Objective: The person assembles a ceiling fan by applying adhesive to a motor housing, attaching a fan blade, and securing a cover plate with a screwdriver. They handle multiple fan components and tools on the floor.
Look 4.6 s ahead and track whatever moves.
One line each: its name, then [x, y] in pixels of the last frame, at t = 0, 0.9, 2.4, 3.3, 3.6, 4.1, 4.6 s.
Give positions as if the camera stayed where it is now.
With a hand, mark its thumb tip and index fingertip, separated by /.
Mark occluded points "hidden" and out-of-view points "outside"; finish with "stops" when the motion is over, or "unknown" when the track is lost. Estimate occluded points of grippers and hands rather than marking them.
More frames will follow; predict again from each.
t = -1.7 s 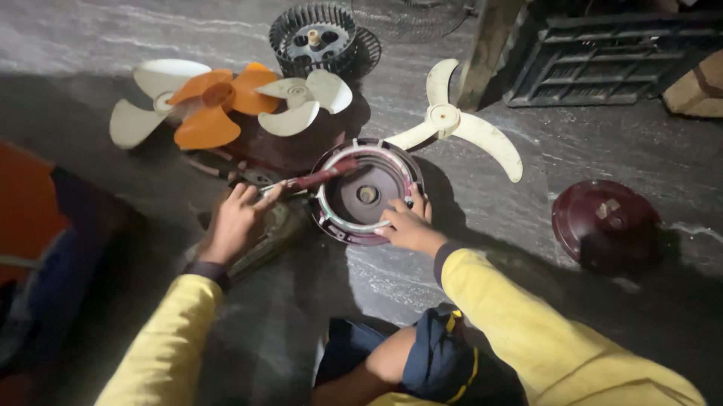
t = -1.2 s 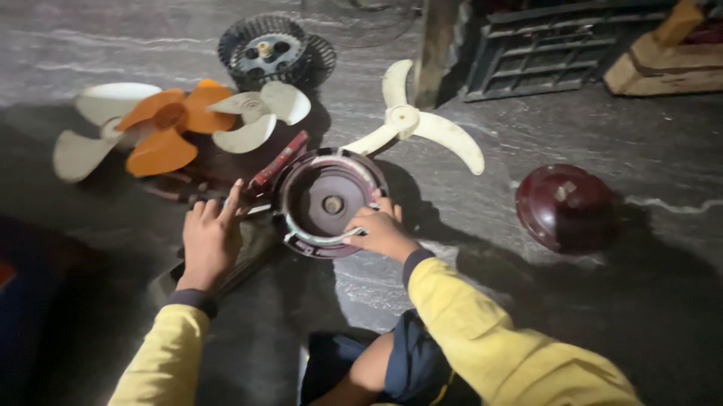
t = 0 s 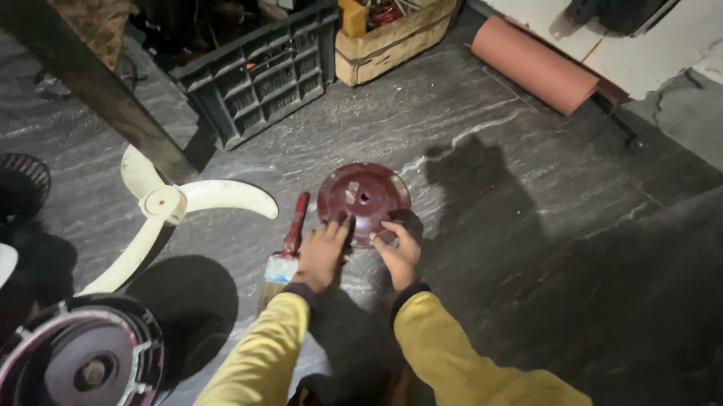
glossy maroon domed cover: [364, 204] [351, 232] outside outside outside outside [27, 403]
left hand: [342, 260]/[347, 220] [348, 269]/[368, 238] outside outside/[83, 384] outside/[93, 388] outside/[11, 377] [78, 333]/[26, 313]
right hand: [373, 235]/[385, 222] [363, 262]/[363, 243] [106, 359]/[100, 324] [148, 339]/[149, 302] [154, 341]/[158, 290] [158, 324]/[175, 302] [151, 323]/[178, 289]

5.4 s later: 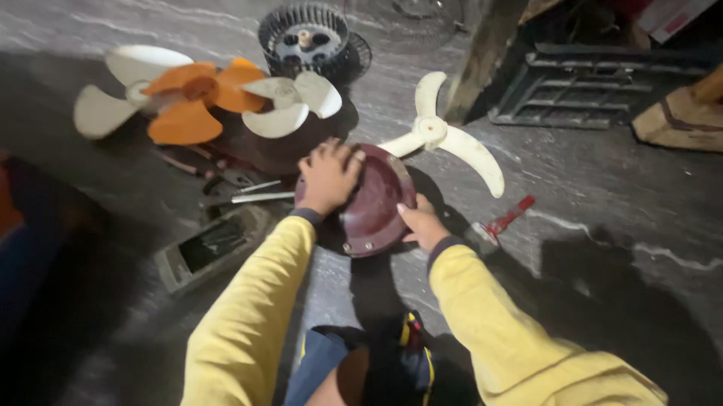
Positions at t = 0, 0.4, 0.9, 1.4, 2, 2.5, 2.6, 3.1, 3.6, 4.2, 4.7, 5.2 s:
glossy maroon domed cover: [357, 198] [356, 198] [357, 200] [356, 205] [351, 204] [421, 203] [447, 215] [531, 289] [535, 282] [547, 280] [551, 285] [561, 273]
left hand: [359, 159]/[352, 145] [304, 187]/[316, 203] [338, 223]/[332, 216] [365, 246]/[332, 236] [356, 250]/[334, 232] [424, 274]/[398, 239] [449, 285]/[425, 250] [532, 325]/[517, 299] [527, 295]/[512, 283] [527, 313]/[558, 288] [516, 300]/[540, 278] [411, 204]/[413, 171]
right hand: [398, 204]/[403, 193] [415, 197]/[412, 194] [415, 192]/[406, 195] [413, 189]/[422, 206] [404, 210]/[423, 216] [485, 242]/[483, 238] [513, 262]/[505, 258] [583, 344]/[555, 336] [540, 349]/[548, 350] [536, 311]/[573, 293] [541, 298]/[575, 279] [547, 263]/[581, 256]

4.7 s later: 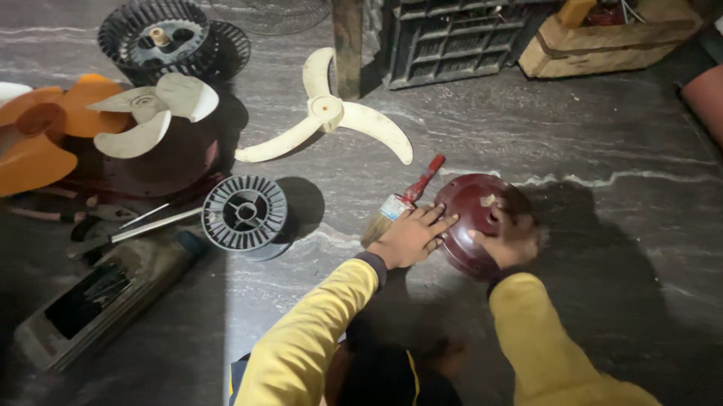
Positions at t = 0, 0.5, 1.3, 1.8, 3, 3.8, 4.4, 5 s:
glossy maroon domed cover: [483, 223] [494, 209] stops
dusty maroon motor housing: [158, 164] [158, 164] [167, 149] [168, 148] [183, 162] [186, 179] [173, 174] [240, 183]
left hand: [440, 244]/[457, 215] [307, 174]/[298, 136] [145, 157]/[131, 156] [157, 142]/[163, 149] [176, 175]/[191, 175] [165, 185]/[169, 186] [150, 177]/[162, 176] [216, 221]/[226, 224]
right hand: [470, 237]/[496, 210] [468, 201]/[497, 185] [308, 147]/[321, 137] [301, 154]/[311, 143] [269, 179]/[282, 173] [304, 198]/[321, 204] [309, 192]/[308, 206] [305, 184]/[326, 172]

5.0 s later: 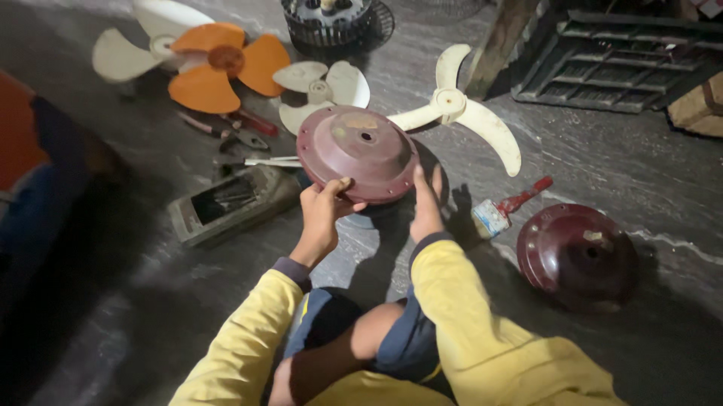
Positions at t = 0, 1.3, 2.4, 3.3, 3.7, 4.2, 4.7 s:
dusty maroon motor housing: [357, 153] [363, 173] [364, 175] [359, 177] [359, 165] [365, 177] [369, 176]
left hand: [343, 179]/[348, 185] [321, 187]/[317, 170] [388, 179]/[373, 165] [372, 156]/[367, 155] [375, 148]/[372, 143] [380, 156]/[380, 149] [387, 162]/[378, 157]
right hand: [420, 172]/[435, 166] [375, 177]/[393, 142] [448, 176]/[440, 176] [441, 189]/[433, 186] [444, 187]/[435, 184] [439, 181]/[432, 175] [425, 179]/[427, 167]

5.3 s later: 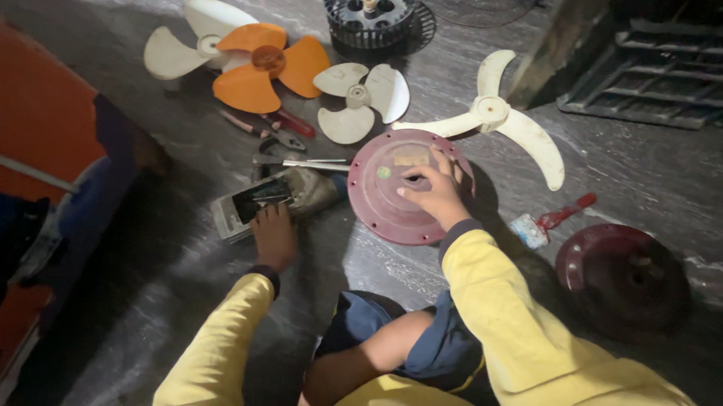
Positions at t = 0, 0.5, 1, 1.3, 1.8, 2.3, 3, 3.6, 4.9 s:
cut-open plastic bottle of screws: [275, 201] [259, 213] [253, 214] [250, 214] [241, 204] stops
red-handled screwdriver: [328, 160] [328, 160] [328, 160] [328, 160] [328, 160] [328, 160] [333, 153] [330, 149] [286, 224]
left hand: [295, 225]/[283, 204] [252, 231]/[256, 221] [292, 221]/[282, 204] [310, 222]/[290, 204] [304, 243]/[282, 197] [318, 178]/[318, 151] [336, 156]/[334, 151] [328, 163]/[312, 158] [306, 218]/[306, 226]
right hand: [402, 194]/[407, 176] [404, 199]/[417, 171] [406, 204]/[415, 178] [414, 216]/[413, 178] [416, 211]/[414, 175] [410, 217]/[410, 176] stops

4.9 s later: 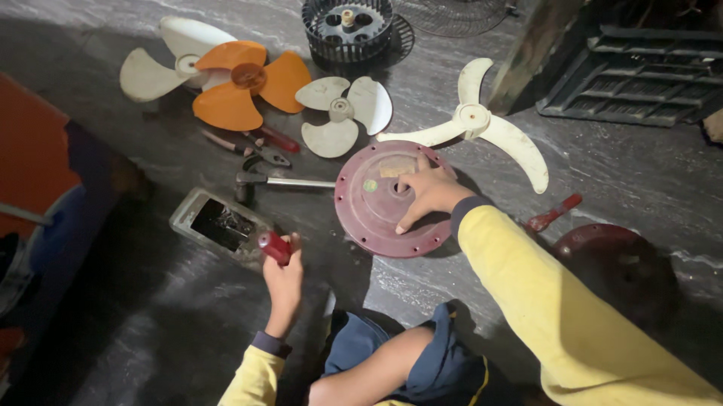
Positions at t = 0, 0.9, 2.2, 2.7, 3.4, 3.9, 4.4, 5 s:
dusty maroon motor housing: [396, 197] [397, 197] [395, 197] [396, 196] [395, 197] [395, 197] [390, 182] [387, 152]
red-handled screwdriver: [275, 247] [263, 245] [269, 258] [271, 263] [308, 218] [312, 244] [312, 244] hidden
left hand: [296, 238]/[296, 246] [256, 232]/[258, 234] [260, 242]/[249, 248] [265, 245]/[271, 254] [322, 226]/[303, 211] [369, 221]/[364, 219] [361, 170]/[348, 168] [378, 141]/[358, 128]
right hand: [405, 233]/[401, 187] [407, 231]/[404, 189] [405, 230]/[402, 188] [408, 230]/[404, 186] [407, 232]/[404, 189] [403, 228]/[400, 188] [395, 211]/[409, 183] [391, 197]/[390, 174]

